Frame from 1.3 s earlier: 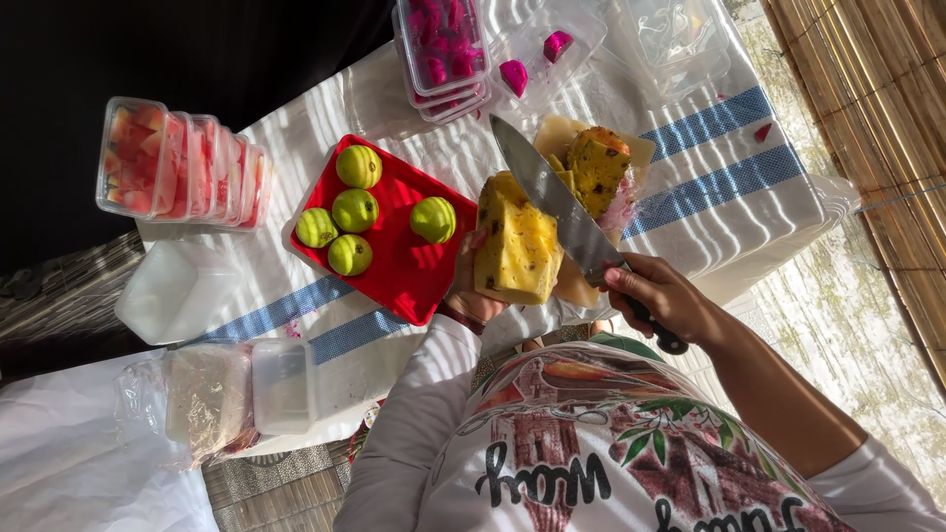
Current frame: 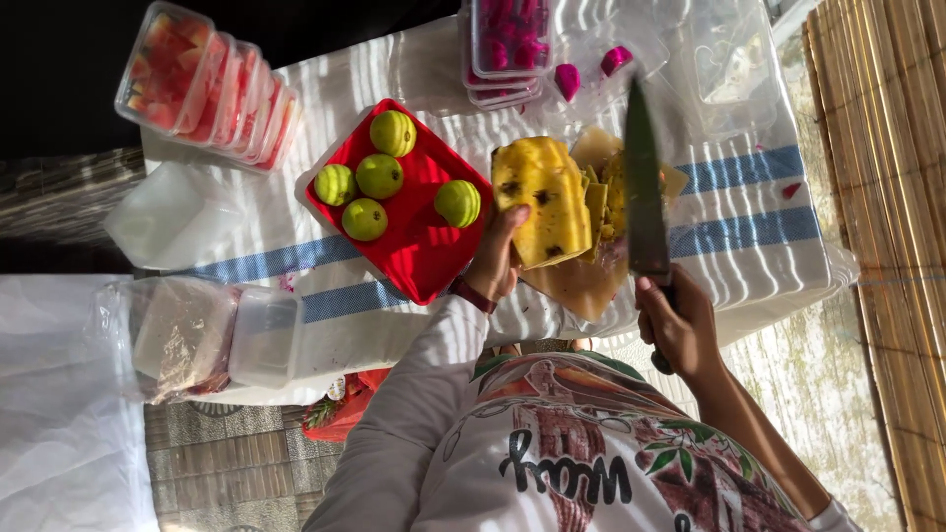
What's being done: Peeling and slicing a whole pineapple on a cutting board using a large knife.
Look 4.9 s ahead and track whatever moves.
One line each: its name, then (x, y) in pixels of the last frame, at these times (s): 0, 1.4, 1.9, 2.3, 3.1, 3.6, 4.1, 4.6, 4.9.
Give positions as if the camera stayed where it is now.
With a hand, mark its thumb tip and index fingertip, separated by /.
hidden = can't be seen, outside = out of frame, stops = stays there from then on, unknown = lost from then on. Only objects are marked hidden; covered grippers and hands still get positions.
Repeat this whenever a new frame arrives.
large black-handled knife: (647, 225) (598, 193) (627, 194) (628, 155) (612, 225) (608, 220) (630, 234) stops
peeled pineapple: (541, 201) (544, 267) (573, 248) (596, 241) (565, 238) (568, 240) (562, 245) (569, 260) (574, 270)
left hand: (535, 205)/(519, 178) (523, 200)/(569, 199) (517, 198)/(553, 200) (589, 215)/(575, 181) (568, 226)/(558, 210) (577, 237)/(563, 207) (560, 235)/(556, 216) (571, 251)/(570, 231) (583, 263)/(583, 244)
right hand: (639, 273)/(635, 297) (577, 259)/(593, 248) (604, 240)/(620, 239) (641, 238)/(618, 222) (635, 291)/(656, 289) (631, 288)/(643, 269) (645, 272)/(649, 299) (652, 277)/(647, 297) (644, 270)/(637, 291)

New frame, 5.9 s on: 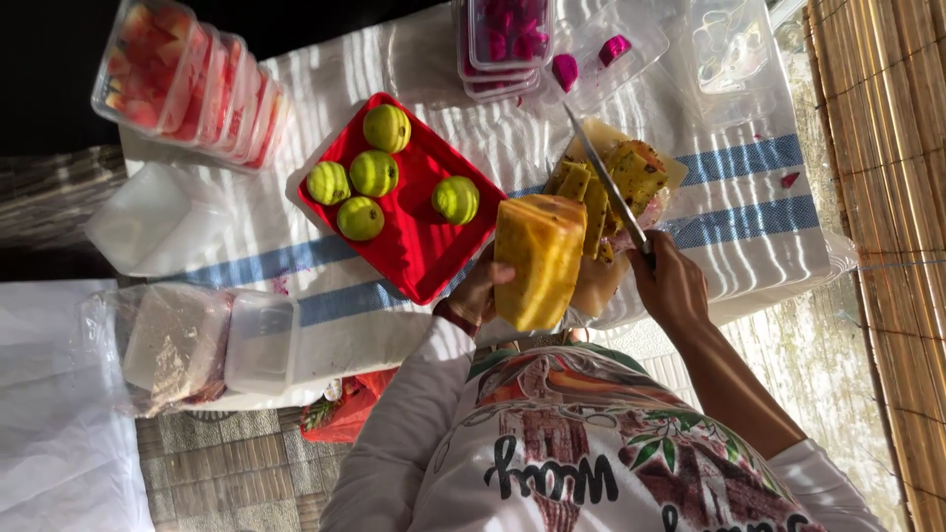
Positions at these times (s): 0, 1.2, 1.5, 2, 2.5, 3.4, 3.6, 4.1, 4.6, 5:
large black-handled knife: (618, 202) (633, 208) (635, 195) (643, 195) (670, 182) (591, 247) (593, 253) (585, 247) (629, 255) (626, 262)
peeled pineapple: (538, 262) (565, 249) (584, 247) (585, 245) (581, 236) (563, 221) (558, 218) (582, 241) (575, 244) (579, 258)
left hand: (528, 261)/(540, 236) (558, 234)/(557, 214) (559, 206)/(541, 184) (602, 228)/(545, 190) (586, 221)/(566, 196) (540, 205)/(537, 191) (547, 193)/(536, 177) (563, 209)/(563, 192) (553, 228)/(556, 220) (569, 249)/(575, 210)
right hand: (627, 254)/(642, 243) (615, 261)/(615, 256) (623, 253)/(621, 245) (628, 252)/(626, 236) (617, 252)/(643, 232) (647, 307)/(632, 281) (654, 313)/(640, 292) (631, 300)/(623, 277) (687, 296)/(659, 298) (674, 279)/(652, 299)

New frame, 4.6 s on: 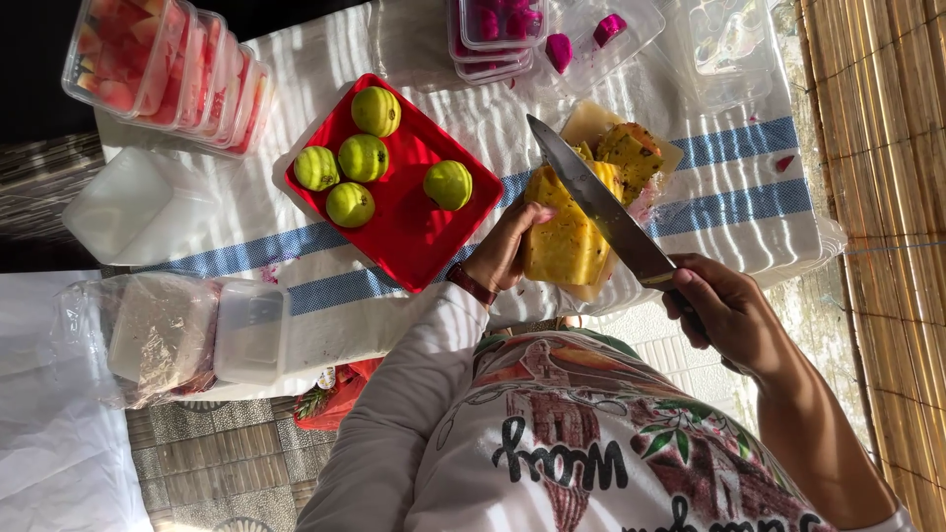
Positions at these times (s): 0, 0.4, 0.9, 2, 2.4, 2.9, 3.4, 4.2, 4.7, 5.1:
large black-handled knife: (624, 236) (622, 244) (669, 198) (620, 237) (607, 240) (598, 228) (595, 230) (600, 248) (603, 236) (613, 230)
peeled pineapple: (569, 226) (574, 240) (542, 239) (539, 217) (535, 213) (546, 223) (538, 231) (539, 240) (534, 243) (521, 237)
left hand: (547, 210)/(550, 202) (564, 231)/(569, 191) (518, 223)/(532, 218) (527, 214)/(513, 168) (533, 215)/(506, 165) (552, 209)/(536, 153) (524, 220)/(522, 201) (524, 222)/(528, 216) (520, 223)/(550, 225) (477, 219)/(526, 200)
right hand: (682, 277)/(653, 279) (669, 260)/(647, 280) (699, 241)/(675, 238) (652, 288)/(641, 262) (650, 305)/(637, 276) (637, 292)/(626, 263) (630, 275)/(619, 255) (624, 284)/(616, 270) (618, 267)/(612, 252) (637, 274)/(630, 256)

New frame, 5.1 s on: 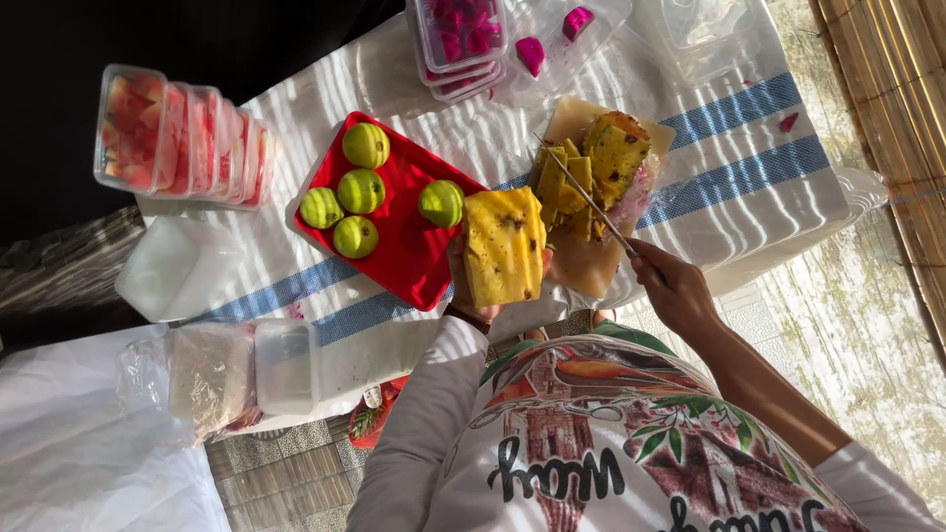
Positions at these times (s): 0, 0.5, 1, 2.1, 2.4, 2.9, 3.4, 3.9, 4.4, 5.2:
large black-handled knife: (606, 222) (574, 253) (562, 238) (594, 240) (587, 230) (586, 234) (592, 242) (595, 238) (607, 203) (627, 230)
peeled pineapple: (504, 245) (504, 232) (517, 235) (523, 257) (540, 268) (535, 260) (530, 244) (533, 244) (516, 239) (510, 274)
left hand: (458, 235)/(505, 208) (467, 220)/(494, 199) (484, 220)/(511, 207) (482, 236)/(539, 232) (509, 230)/(562, 232) (509, 227)/(562, 234) (503, 203)/(554, 217) (507, 203)/(555, 217) (502, 198)/(544, 214) (479, 248)/(530, 250)
right hand: (635, 262)/(629, 245) (626, 292)/(608, 273) (598, 289)/(583, 266) (631, 254)/(633, 289) (612, 246)/(617, 277) (609, 251)/(609, 276) (607, 252)/(605, 276) (606, 244)/(611, 265) (616, 211)/(617, 231) (635, 256)/(648, 275)

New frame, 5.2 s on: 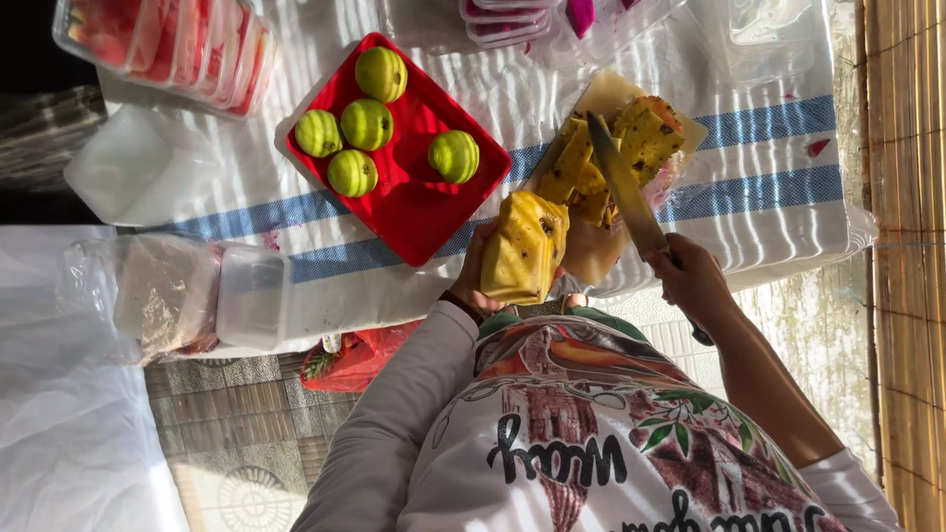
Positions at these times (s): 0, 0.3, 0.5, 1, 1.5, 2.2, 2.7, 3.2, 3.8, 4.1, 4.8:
large black-handled knife: (643, 225) (593, 252) (586, 253) (615, 234) (656, 256) (615, 240) (567, 258) (604, 270) (588, 269) (590, 268) (588, 257)
peeled pineapple: (525, 248) (482, 236) (474, 235) (472, 236) (543, 236) (540, 225) (569, 221) (543, 228) stops
left hand: (498, 215)/(549, 227) (470, 227)/(520, 230) (459, 227)/(509, 227) (463, 223)/(508, 221) (512, 207)/(556, 210) (491, 222)/(503, 229) (569, 244)/(550, 216) (521, 242)/(475, 184) (521, 249)/(508, 199) (526, 249)/(506, 193) (532, 253)/(511, 195)
right hand: (645, 253)/(653, 274) (615, 276)/(615, 272) (616, 280)/(615, 274) (636, 271)/(641, 262) (664, 294)/(671, 291) (623, 295)/(630, 270) (589, 311)/(595, 286) (634, 308)/(625, 279) (600, 265)/(609, 309) (598, 279)/(610, 292) (597, 278)/(599, 277)

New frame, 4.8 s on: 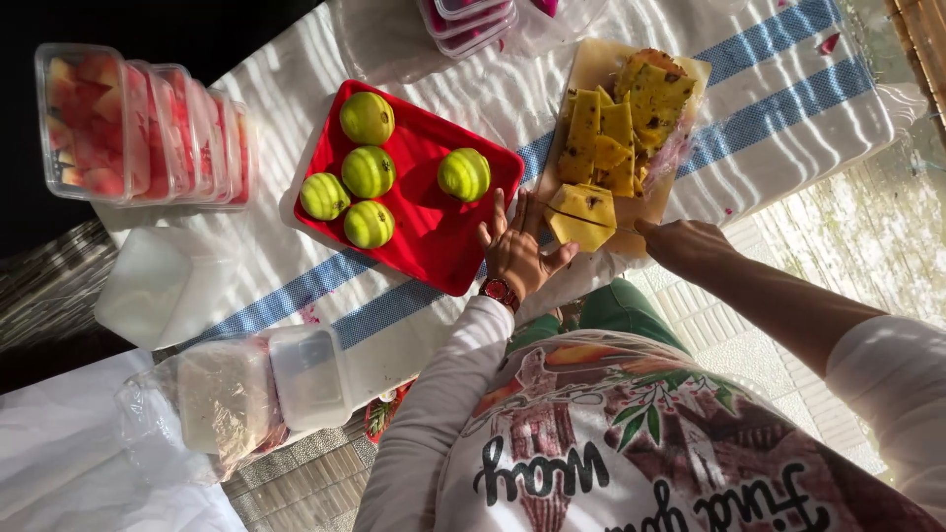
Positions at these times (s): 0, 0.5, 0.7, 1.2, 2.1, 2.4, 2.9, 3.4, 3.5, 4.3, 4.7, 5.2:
large black-handled knife: (633, 231) (624, 235) (636, 242) (624, 237) (615, 238) (608, 235) (609, 238) (615, 243) (617, 246) (744, 276) (727, 259) (690, 246)
peeled pineapple: (581, 216) (584, 219) (592, 218) (592, 216) (595, 209) (595, 209) (595, 209) (595, 209) (595, 209) (593, 207) (588, 220) (584, 238)
flat-cut pineapple half: hidden hidden hidden hidden (559, 250) (542, 262) (439, 264) (452, 235) (449, 241) (459, 238) stops
left hand: (580, 245)/(535, 195) (623, 246)/(541, 188) (618, 253)/(560, 197) (628, 240)/(565, 192) (558, 250)/(545, 251) (540, 271)/(524, 264) (436, 290)/(414, 257) (429, 277)/(420, 268) (447, 270)/(409, 247) (561, 176)/(587, 209) (573, 196)/(604, 207) (565, 224)/(591, 225)
right hand: (650, 249)/(649, 247) (636, 253)/(639, 248) (653, 260)/(649, 252) (664, 262)/(641, 239) (649, 268)/(641, 259) (652, 279)/(648, 269) (653, 279)/(647, 264) (657, 286)/(653, 269) (663, 289)/(657, 277) (790, 321)/(778, 304) (771, 294)/(754, 280) (740, 283)/(727, 267)

